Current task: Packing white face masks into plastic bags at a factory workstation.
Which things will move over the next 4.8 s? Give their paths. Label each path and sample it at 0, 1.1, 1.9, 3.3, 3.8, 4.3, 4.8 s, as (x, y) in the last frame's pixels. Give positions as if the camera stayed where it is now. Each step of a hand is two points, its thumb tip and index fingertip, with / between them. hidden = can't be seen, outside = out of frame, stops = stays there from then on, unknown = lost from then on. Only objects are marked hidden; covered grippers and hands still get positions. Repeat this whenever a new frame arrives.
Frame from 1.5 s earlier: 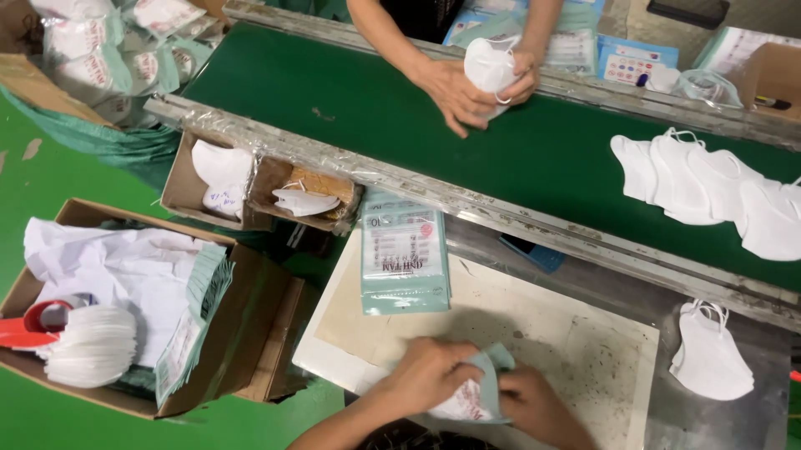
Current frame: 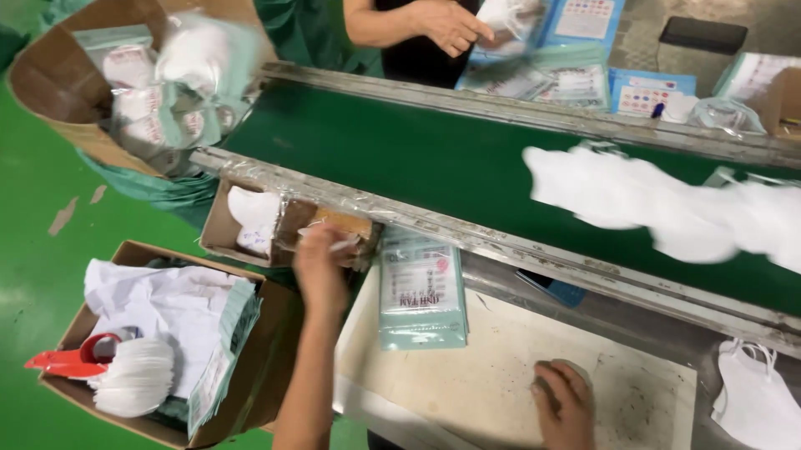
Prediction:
stack of white face masks: (626, 198) (577, 288) (528, 400) (523, 402) (513, 403) (513, 387) (467, 373)
clear plastic bag with green trim: (422, 288) (422, 288) (422, 288) (422, 288) (422, 288) (439, 291) (440, 306)
left hand: (323, 232)/(335, 226) (543, 299)/(562, 240) (520, 434)/(521, 370) (508, 413)/(503, 355) (513, 401)/(505, 364) (426, 333)/(429, 323) (430, 362)/(433, 357)
right hand: (536, 386)/(540, 371) (607, 313)/(647, 246) (524, 415)/(569, 361) (531, 403)/(571, 349) (510, 414)/(560, 347) (534, 383)/(536, 364) (485, 359)/(476, 351)

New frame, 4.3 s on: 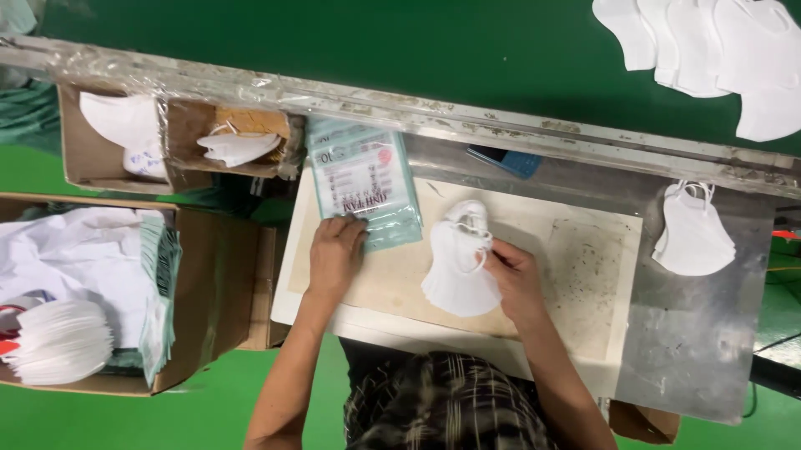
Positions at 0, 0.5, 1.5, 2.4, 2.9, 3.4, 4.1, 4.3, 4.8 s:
stack of white face masks: (461, 262) (413, 264) (455, 272) (457, 273) (432, 310) (449, 300) (289, 117) hidden hidden
clear plastic bag with green trim: (364, 188) (369, 205) (432, 207) (415, 278) (440, 301) (450, 299) (267, 119) hidden hidden
left hand: (362, 235)/(362, 224) (373, 265)/(374, 260) (435, 291)/(433, 266) (479, 365)/(481, 331) (431, 289)/(431, 271) (436, 285)/(433, 279) (240, 201)/(253, 201) (220, 141)/(244, 120) (552, 58)/(507, 24)
right hand: (481, 255)/(481, 237) (430, 247)/(419, 240) (483, 257)/(481, 242) (482, 281)/(475, 267) (491, 291)/(477, 264) (485, 275)/(488, 271) (538, 270)/(549, 235) (544, 264)/(550, 235) (750, 144)/(787, 117)

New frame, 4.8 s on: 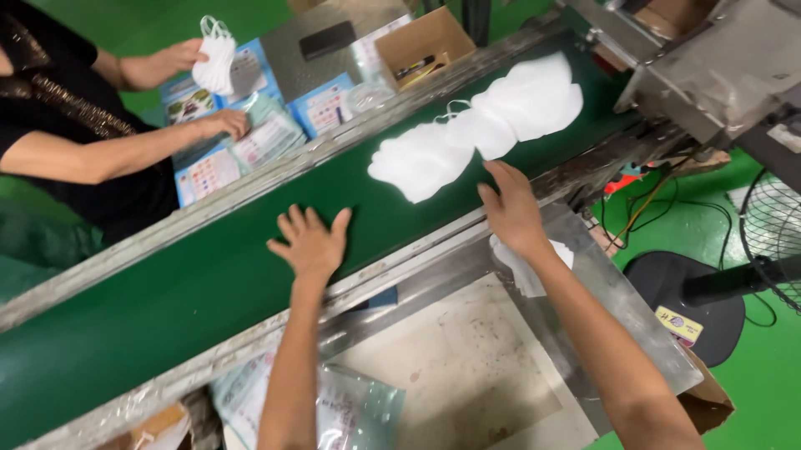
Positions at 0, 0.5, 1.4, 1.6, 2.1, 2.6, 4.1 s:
stack of white face masks: (423, 160) (421, 158) (388, 367) (404, 383) (426, 381) (426, 355) (421, 397)
left hand: (343, 213)/(308, 210) (412, 170)/(377, 162) (357, 381)/(340, 349) (384, 422)/(364, 366) (433, 406)/(398, 357) (430, 397)/(405, 358) (423, 409)/(399, 381)
right hand: (482, 189)/(486, 163) (441, 186)/(428, 167) (419, 364)/(403, 292) (422, 386)/(407, 304) (434, 393)/(429, 321) (437, 389)/(437, 313) (418, 428)/(411, 338)

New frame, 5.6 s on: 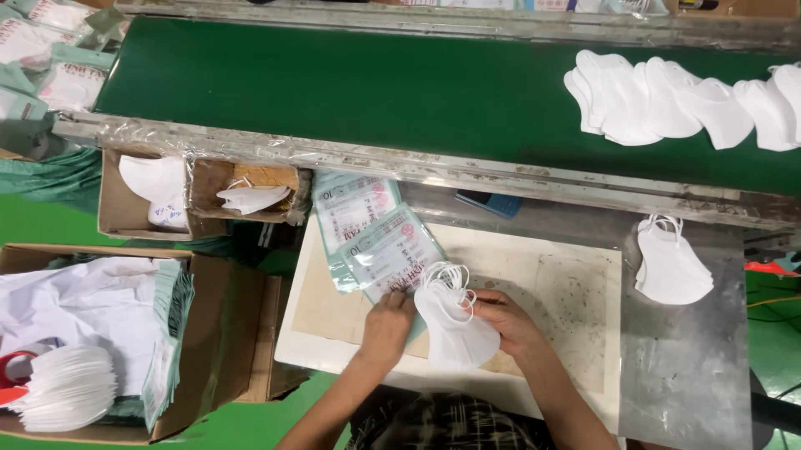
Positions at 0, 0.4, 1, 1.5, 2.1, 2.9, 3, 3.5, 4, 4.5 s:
stack of white face masks: (456, 321) (463, 327) (448, 323) (474, 308) (450, 287) (440, 346) (433, 347) (450, 330) (470, 350) outside
clear plastic bag with green trim: (390, 257) (398, 265) (416, 258) (460, 245) (368, 281) (448, 332) (447, 328) (456, 323) (471, 342) outside
left hand: (407, 317)/(410, 307) (411, 321)/(413, 309) (417, 315)/(411, 308) (434, 326)/(429, 309) (431, 308)/(420, 279) (441, 332)/(441, 324) (420, 320)/(420, 307) (427, 315)/(427, 306) (462, 324)/(461, 314) (234, 225)/(256, 208)
right hand: (466, 306)/(456, 298) (474, 310)/(462, 301) (465, 305)/(459, 295) (496, 302)/(491, 294) (461, 312)/(462, 285) (459, 337)/(450, 333) (482, 327)/(465, 310) (487, 307)/(492, 303) (488, 325)/(486, 317) (515, 293)/(517, 274)

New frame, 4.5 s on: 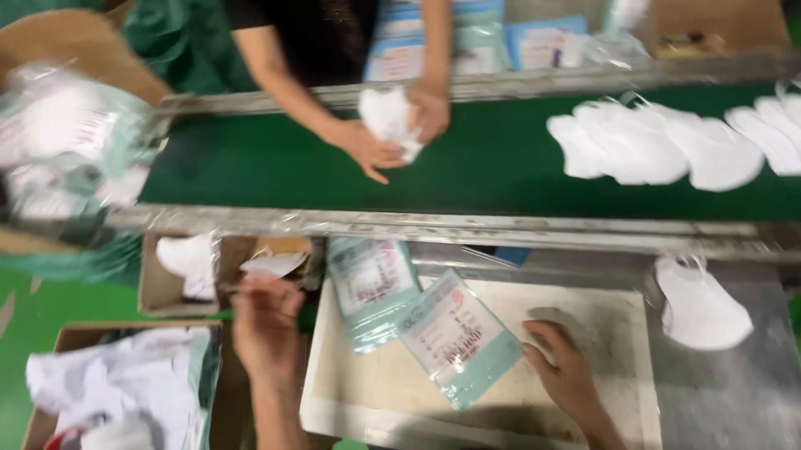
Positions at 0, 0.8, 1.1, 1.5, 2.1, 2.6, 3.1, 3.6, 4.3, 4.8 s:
stack of white face masks: (651, 145) (660, 144) (639, 189) (549, 347) (562, 348) (506, 359) (507, 372) (533, 350) (559, 360) (519, 397)
left hand: (243, 300)/(263, 282) (599, 155)/(566, 136) (532, 208)/(532, 178) (512, 380)/(518, 314) (535, 374)/(525, 299) (478, 376)/(479, 348) (487, 364)/(485, 328) (505, 383)/(503, 328) (478, 375)/(477, 361) (473, 384)/(477, 371)
right hand: (525, 346)/(527, 325) (626, 190)/(635, 173) (606, 221)/(635, 169) (539, 365)/(564, 296) (530, 372)/(567, 304) (609, 341)/(603, 301) (559, 324)/(547, 302) (506, 391)/(551, 311) (569, 362)/(565, 348) (530, 379)/(518, 365)

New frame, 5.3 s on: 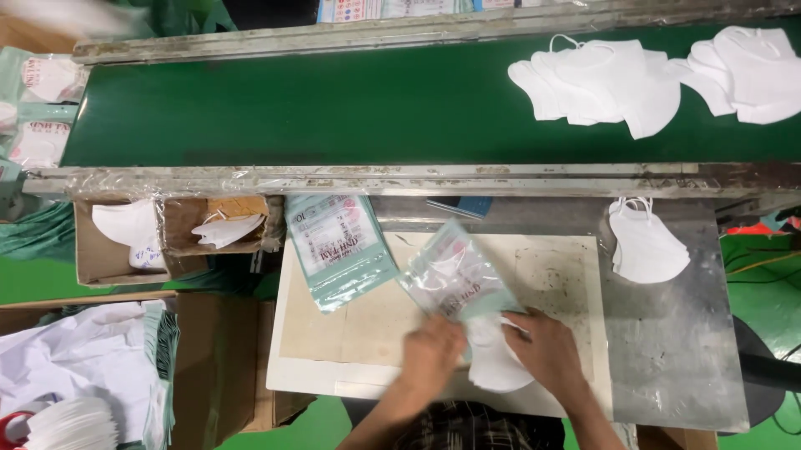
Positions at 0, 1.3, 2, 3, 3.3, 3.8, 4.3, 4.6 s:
stack of white face masks: (494, 344) (459, 326) (445, 343) (475, 368) (458, 362) hidden hidden hidden
clear plastic bag with green trim: (458, 278) (400, 335) (395, 347) (407, 397) (414, 379) hidden hidden hidden
stack of white face masks: (741, 75) (741, 75) (741, 75) (741, 75) (741, 75) (741, 75) (628, 110) (605, 113)
left hand: (456, 339)/(460, 338) (484, 374)/(497, 372) (424, 334)/(422, 321) (465, 348)/(464, 336) (424, 326)/(425, 320) (357, 215)/(380, 214) (562, 105)/(529, 102) (546, 136)/(527, 105)
right hand: (507, 329)/(507, 315) (486, 335)/(474, 317) (498, 335)/(494, 306) (484, 347)/(485, 326) (490, 331)/(491, 312) (558, 273)/(566, 246) (647, 141)/(652, 126) (615, 143)/(630, 119)

